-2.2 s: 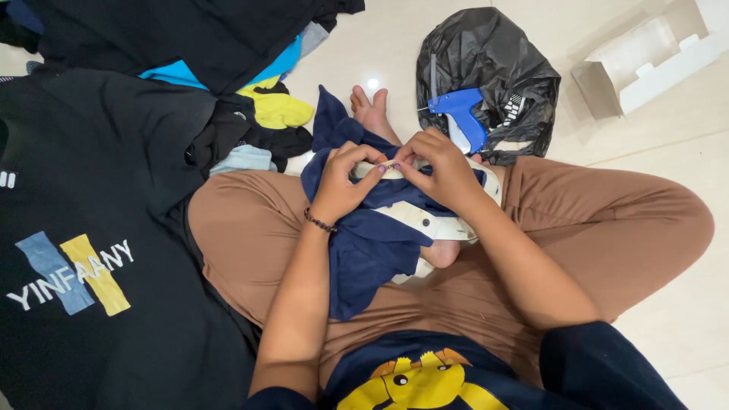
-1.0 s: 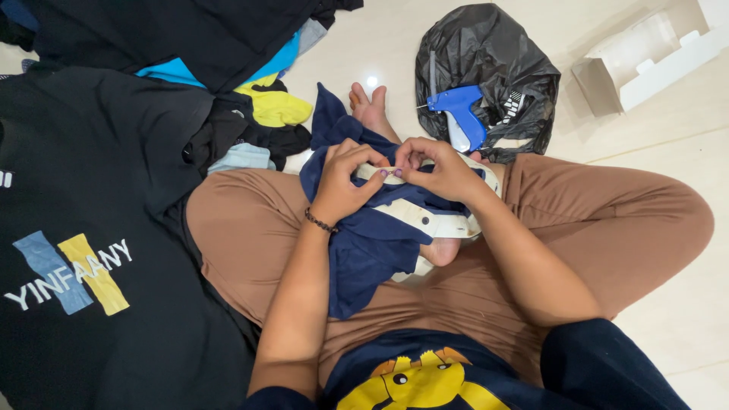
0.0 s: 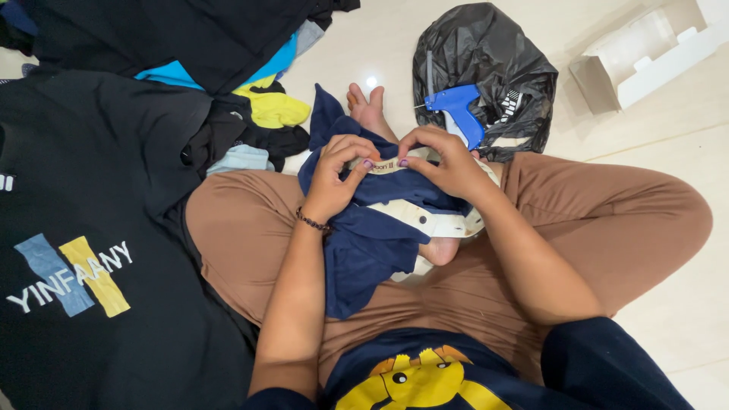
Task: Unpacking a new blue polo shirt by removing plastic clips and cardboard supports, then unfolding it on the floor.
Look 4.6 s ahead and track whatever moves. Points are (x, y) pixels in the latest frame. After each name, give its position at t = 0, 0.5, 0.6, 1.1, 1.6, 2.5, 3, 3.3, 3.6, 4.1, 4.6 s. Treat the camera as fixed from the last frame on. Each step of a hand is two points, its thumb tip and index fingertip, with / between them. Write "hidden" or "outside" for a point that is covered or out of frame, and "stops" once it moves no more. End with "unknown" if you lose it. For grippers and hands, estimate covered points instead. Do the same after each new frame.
navy blue polo shirt: (379, 221) (381, 218) (380, 217) (397, 208) (412, 197) (414, 204) (408, 205) (407, 206) (406, 207) (392, 207) (391, 208)
black and white striped hang tag: hidden hidden hidden hidden (511, 98) (477, 122) (462, 134) (453, 141) (444, 148) (403, 163) (402, 168)
left hand: (373, 158)/(380, 160) (383, 170)/(373, 173) (384, 174)/(371, 175) (402, 158)/(395, 157) (434, 135)/(432, 136) (384, 152)/(389, 154) (383, 149)/(389, 147) (386, 150)/(392, 146) (385, 150)/(390, 144) (376, 144)/(388, 142) (393, 163)/(395, 141)
right hand: (397, 161)/(400, 157) (410, 161)/(389, 152) (402, 171)/(391, 163) (448, 156)/(441, 151) (509, 105)/(504, 113) (487, 121)/(481, 143) (502, 122)/(502, 136) (502, 124)/(500, 140) (460, 150)/(473, 163) (425, 175)/(436, 186) (421, 182)/(426, 195)

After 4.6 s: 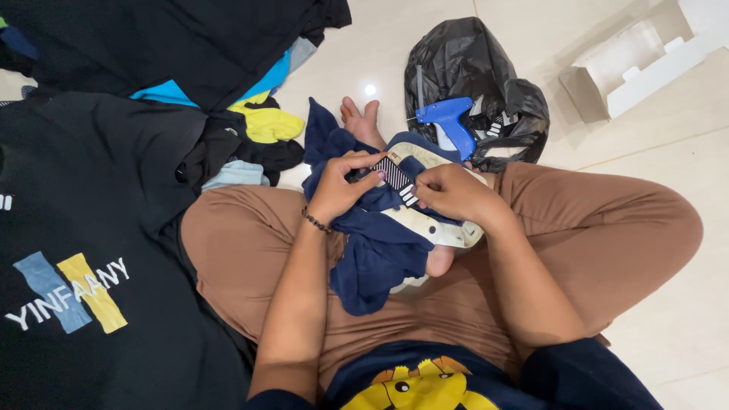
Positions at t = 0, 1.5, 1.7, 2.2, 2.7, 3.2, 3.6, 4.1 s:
blue tagging gun: (449, 116) (444, 117) (455, 106) (441, 153) (426, 156) (410, 161) (425, 162) (417, 166)
left hand: (386, 176)/(388, 154) (390, 173)/(392, 159) (389, 171)/(390, 155) (387, 167)/(387, 153) (386, 165)/(386, 158) (372, 165)/(371, 172) (361, 160)/(374, 162) (368, 173)/(368, 152)
right hand: (414, 193)/(420, 207) (437, 143)/(457, 124) (444, 122)/(467, 110) (422, 161)/(436, 185) (417, 169)/(429, 196) (397, 171)/(418, 188) (406, 177)/(410, 184) (398, 177)/(407, 191)

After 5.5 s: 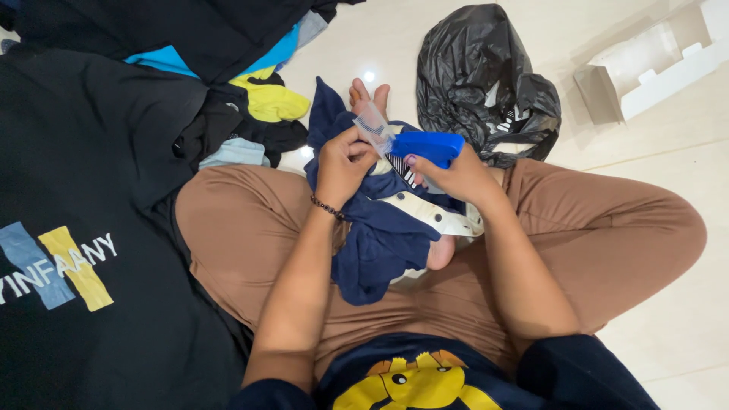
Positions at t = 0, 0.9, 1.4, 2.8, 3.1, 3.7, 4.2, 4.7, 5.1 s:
navy blue polo shirt: (382, 206) (386, 207) (386, 208) (390, 209) (390, 210) (386, 198) (386, 197) (382, 187) (382, 189)
blue tagging gun: (428, 147) (459, 145) (466, 121) (466, 105) stops
black and white striped hang tag: (403, 170) (394, 162) (408, 168) (425, 194) (376, 133) stops
left hand: (379, 152)/(379, 139) (363, 142)/(365, 140) (379, 146)/(384, 150) (386, 151)/(392, 147) (388, 154)/(395, 147) (318, 145)/(313, 109) (416, 190)/(414, 185) (377, 153)/(384, 159) (389, 162)/(388, 166)
right hand: (406, 157)/(413, 175) (439, 156)/(441, 174) (456, 138)/(463, 120) (419, 181)/(414, 174) (442, 143)/(439, 108) (444, 131)/(449, 106) (454, 224)/(443, 185) (420, 160)/(416, 154) (426, 157)/(419, 156)

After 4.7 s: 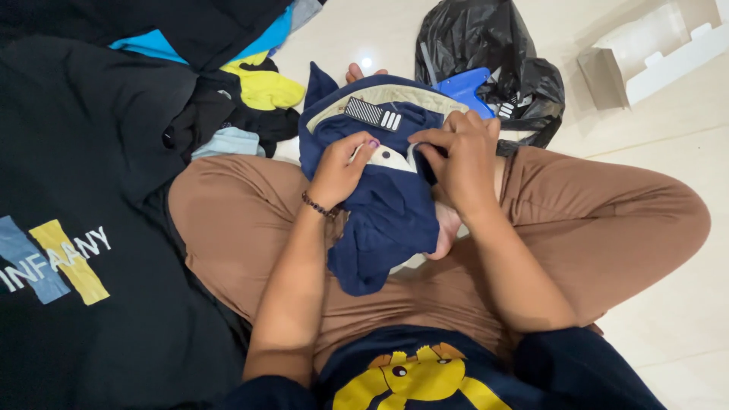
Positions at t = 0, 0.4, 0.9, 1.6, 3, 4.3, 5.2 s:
left hand: (373, 142)/(381, 149) (385, 151)/(385, 155) (390, 158)/(388, 158) (388, 156)/(382, 158) (396, 158)/(400, 157) (392, 155)/(388, 156) (385, 156)/(382, 152)
right hand: (418, 149)/(413, 143) (423, 146)/(417, 145) (426, 157)/(430, 160) (403, 161)/(405, 157) (407, 171)/(407, 164) (406, 166)/(401, 163) (426, 148)/(423, 164)

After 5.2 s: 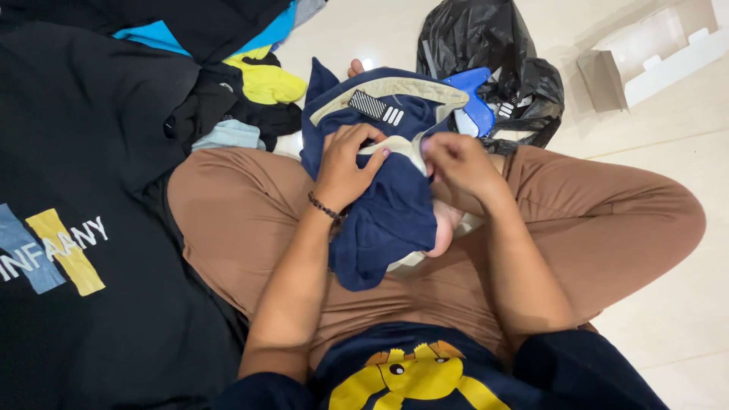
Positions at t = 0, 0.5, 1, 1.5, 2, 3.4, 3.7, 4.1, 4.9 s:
left hand: (386, 151)/(383, 146) (383, 154)/(375, 121) (386, 145)/(387, 131) (386, 138)/(388, 125) (374, 142)/(378, 128) (390, 153)/(381, 136) (390, 153)/(382, 141) (394, 159)/(386, 143) (395, 157)/(394, 147)
right hand: (426, 143)/(423, 160) (425, 135)/(430, 129) (417, 139)/(413, 137) (400, 147)/(403, 140) (392, 152)/(402, 144) (399, 163)/(397, 154) (397, 162)/(397, 155) (405, 168)/(401, 161) (408, 164)/(405, 158)

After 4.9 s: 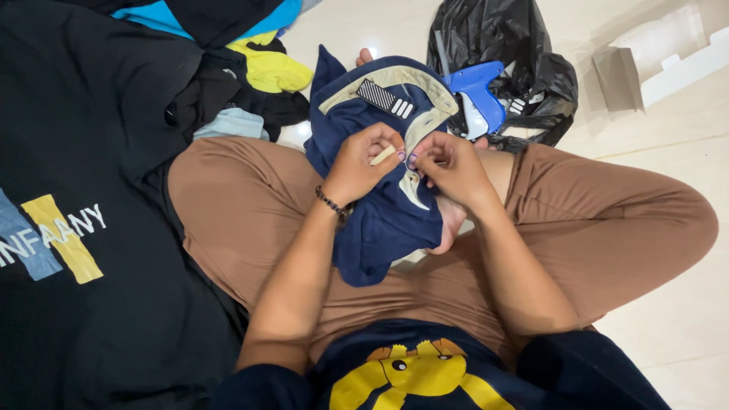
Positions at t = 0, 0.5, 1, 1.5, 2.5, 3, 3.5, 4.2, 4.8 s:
left hand: (403, 153)/(402, 143) (398, 145)/(397, 145) (419, 179)/(420, 167) (360, 137)/(353, 140) (397, 148)/(393, 124) (400, 146)/(395, 128) (397, 144)/(387, 131) (412, 155)/(397, 125) (403, 142)/(396, 126)
right hand: (415, 161)/(413, 155) (413, 155)/(409, 151) (415, 139)/(422, 133) (455, 118)/(456, 113) (405, 144)/(414, 148) (405, 143)/(414, 145) (407, 144)/(405, 143) (408, 150)/(414, 146) (421, 137)/(415, 137)

